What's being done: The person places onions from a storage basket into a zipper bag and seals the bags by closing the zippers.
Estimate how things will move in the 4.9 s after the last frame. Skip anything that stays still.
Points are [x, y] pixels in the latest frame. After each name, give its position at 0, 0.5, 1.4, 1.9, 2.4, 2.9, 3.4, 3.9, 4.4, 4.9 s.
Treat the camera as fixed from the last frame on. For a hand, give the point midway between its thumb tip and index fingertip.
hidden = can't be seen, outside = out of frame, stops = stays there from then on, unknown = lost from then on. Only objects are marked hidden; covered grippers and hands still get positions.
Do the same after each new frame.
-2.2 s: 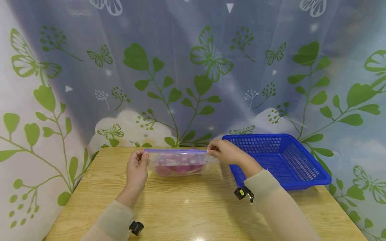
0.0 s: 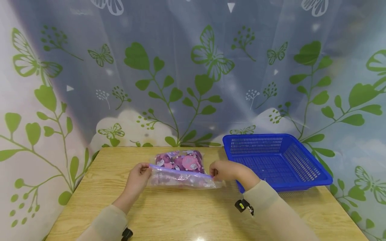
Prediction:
clear zipper bag with purple patterned contents: [180, 169] [179, 171] [178, 176] [179, 176] [182, 177] [186, 174] stops
left hand: [153, 165] [153, 169] [163, 175] [167, 173] [173, 171] [177, 166] [179, 165] stops
right hand: [212, 176] [203, 178] [193, 177] [190, 172] [190, 170] [194, 166] stops

